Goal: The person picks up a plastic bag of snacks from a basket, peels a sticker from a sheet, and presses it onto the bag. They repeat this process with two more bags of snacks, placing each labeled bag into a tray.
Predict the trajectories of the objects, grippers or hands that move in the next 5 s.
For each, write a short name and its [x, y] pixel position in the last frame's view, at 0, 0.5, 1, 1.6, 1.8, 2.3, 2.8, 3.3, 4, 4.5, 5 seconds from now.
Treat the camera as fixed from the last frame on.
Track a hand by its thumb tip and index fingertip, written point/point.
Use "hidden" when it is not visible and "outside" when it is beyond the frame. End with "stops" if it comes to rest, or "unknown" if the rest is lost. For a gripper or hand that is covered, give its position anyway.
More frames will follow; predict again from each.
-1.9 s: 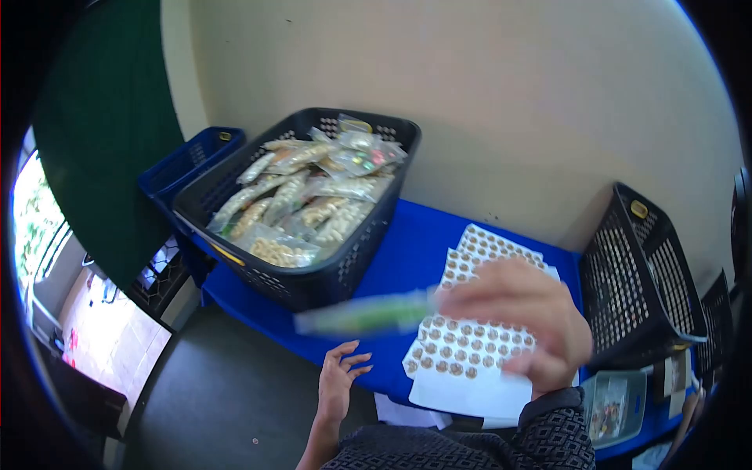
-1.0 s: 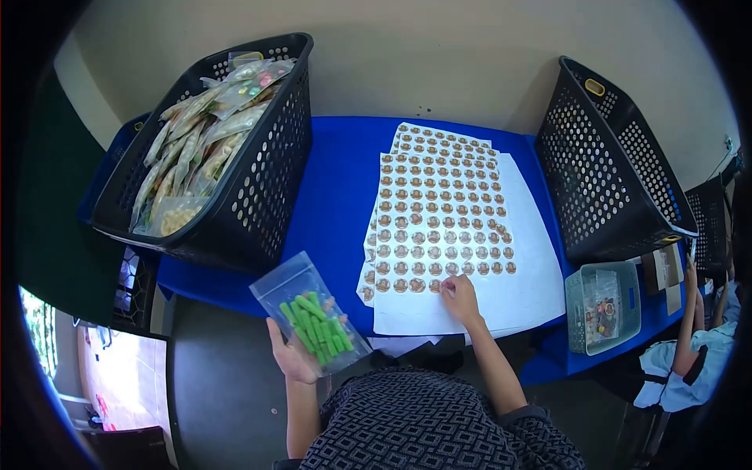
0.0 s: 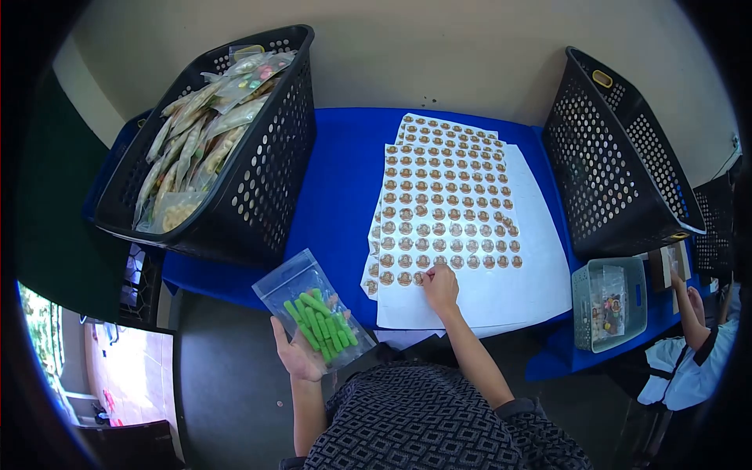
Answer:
clear bag of green snacks: [315, 316] [316, 313] [349, 309] [376, 314] [377, 318] [381, 320] [383, 325] [389, 328] [393, 330] [396, 332] [454, 328]
round brown sticker: [430, 274] [427, 278] [416, 298] [386, 324] [386, 326] [388, 326] [390, 327] [395, 330] [399, 330] [402, 334] [459, 334]
left hand: [271, 319]/[307, 294] [272, 315]/[313, 292] [292, 313]/[350, 285] [341, 315]/[381, 296] [349, 317]/[383, 299] [377, 329]/[384, 304] [382, 330]/[386, 308] [389, 333]/[391, 312] [395, 331]/[397, 314] [398, 335]/[399, 317] [459, 337]/[456, 318]
right hand: [425, 275]/[430, 276] [425, 275]/[431, 277] [428, 299]/[426, 301] [398, 327]/[407, 323] [399, 329]/[406, 324] [400, 328]/[409, 324] [402, 330]/[409, 326] [406, 334]/[413, 330] [411, 332]/[419, 331] [415, 334]/[419, 309] [476, 333]/[476, 319]

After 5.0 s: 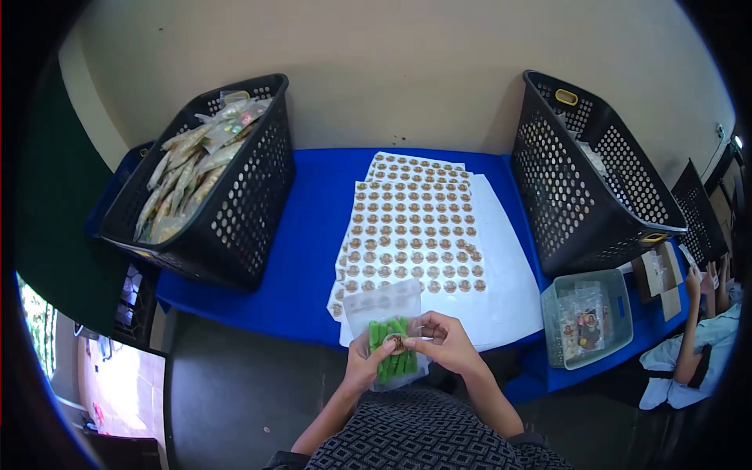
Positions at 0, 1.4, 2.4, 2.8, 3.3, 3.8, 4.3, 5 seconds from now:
clear bag of green snacks: [389, 337] [475, 327] [476, 331] [465, 354] [469, 366] [471, 338] [480, 362] [540, 339]
round brown sticker: [395, 343] [474, 333] [473, 337] [462, 362] [466, 371] [463, 346] hidden hidden
left hand: [393, 346]/[396, 331] [483, 333]/[477, 330] [485, 345]/[471, 331] [473, 331]/[467, 333] [473, 343]/[472, 345] [469, 350]/[440, 307] [484, 349]/[485, 346] [545, 373]/[550, 326]
right hand: [408, 342]/[409, 329] [500, 329]/[502, 322] [491, 332]/[484, 330] [475, 363]/[472, 357] [483, 341]/[476, 337] [500, 327]/[487, 319] [505, 346]/[502, 319] [585, 320]/[576, 306]

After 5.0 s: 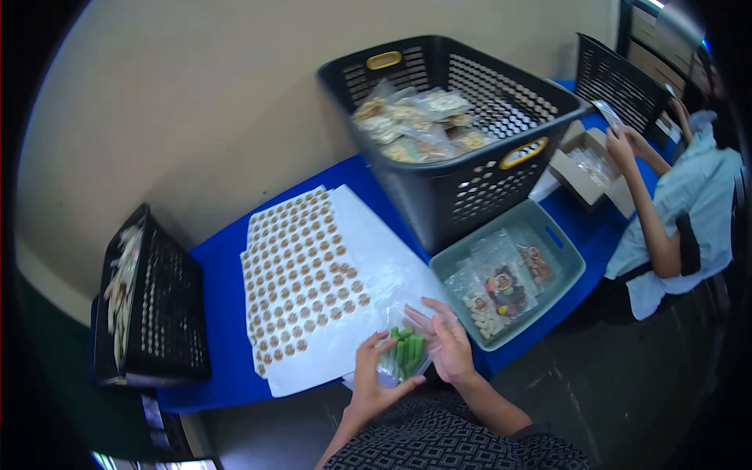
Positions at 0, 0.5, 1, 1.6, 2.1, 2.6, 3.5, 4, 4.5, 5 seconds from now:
clear bag of green snacks: [403, 348] [471, 317] [482, 296] [472, 302] stops
round brown sticker: hidden [470, 315] [478, 283] [469, 291] stops
clear bag of white snacks: hidden hidden hidden hidden [110, 317] [124, 307] [185, 352] [238, 367] [216, 373] [214, 369]
left hand: [420, 383]/[390, 339] [473, 317]/[468, 306] [460, 303]/[446, 287] [256, 395]/[227, 386] [183, 424]/[180, 421] [182, 413]/[179, 411] [189, 389]/[196, 365] [237, 381]/[235, 370] [218, 380]/[216, 377] [217, 379]/[208, 366]
right hand: [437, 316]/[423, 301] [532, 311]/[531, 300] [516, 319]/[518, 305] [328, 352]/[323, 335] [185, 354]/[177, 343] [125, 316]/[137, 298] [210, 353]/[209, 364] [299, 345]/[298, 341] stops

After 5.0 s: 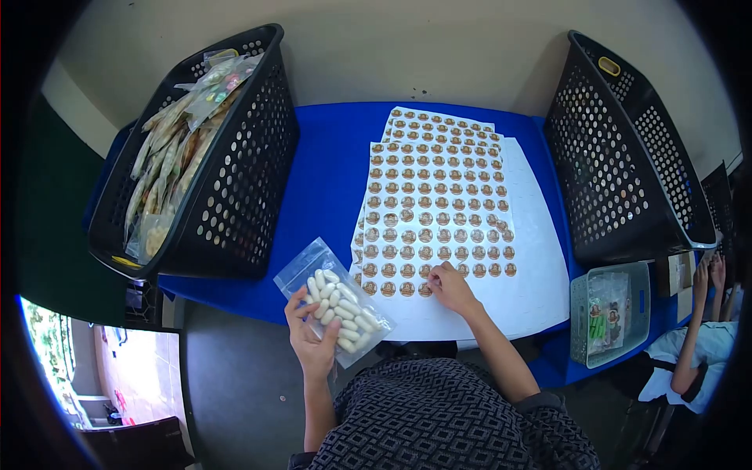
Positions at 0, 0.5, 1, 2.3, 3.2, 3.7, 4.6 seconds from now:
clear bag of white snacks: [335, 305] [356, 312] [379, 317] [553, 328] [497, 336] [530, 371] [545, 466]
round brown sticker: [425, 289] [425, 289] [430, 302] [546, 333] hidden hidden [534, 465]
left hand: [336, 322]/[320, 295] [361, 326]/[303, 290] [383, 328]/[363, 305] [551, 343]/[524, 305] [503, 351]/[499, 318] [528, 360]/[532, 344] [559, 450]/[552, 449]
right hand: [431, 286]/[431, 283] [429, 282]/[429, 281] [433, 296]/[433, 299] [561, 332]/[567, 322] [497, 340]/[485, 346] [517, 379]/[520, 370] [565, 452]/[567, 448]

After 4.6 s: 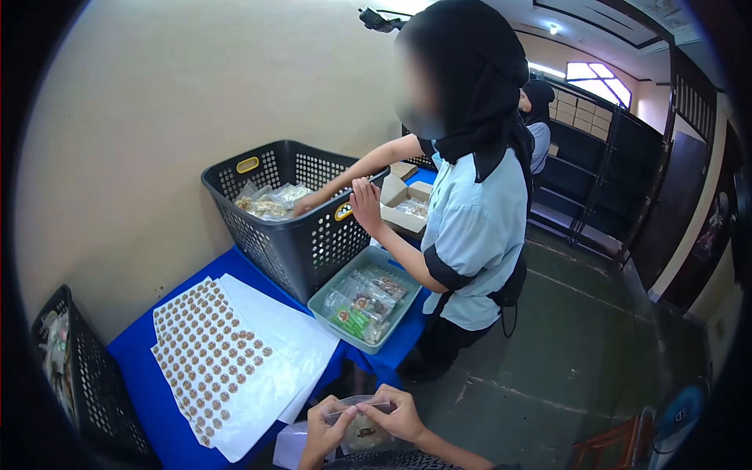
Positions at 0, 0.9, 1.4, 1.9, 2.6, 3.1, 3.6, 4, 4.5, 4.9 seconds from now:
clear bag of white snacks: [363, 428] [446, 373] [401, 369] [378, 343] [354, 318] [355, 345] [364, 345] [349, 342] [371, 342] [372, 303]
round brown sticker: [365, 435] hidden hidden hidden [357, 323] [359, 335] [362, 348] [346, 344] [371, 344] hidden
left hand: [354, 410]/[353, 414] [454, 408]/[432, 368] [401, 361]/[403, 359] [373, 350]/[374, 343] [350, 322]/[354, 320] [348, 320]/[350, 324] [367, 345]/[366, 340] [337, 321]/[340, 325] [365, 316]/[366, 320] [382, 308]/[363, 292]
right hand: [363, 406]/[364, 403] [437, 395]/[445, 386] [412, 361]/[422, 338] [389, 335]/[391, 329] [358, 328]/[365, 316] [352, 342]/[361, 340] [385, 322]/[377, 328] [349, 337]/[353, 329] [373, 320]/[370, 323] [386, 297]/[372, 294]

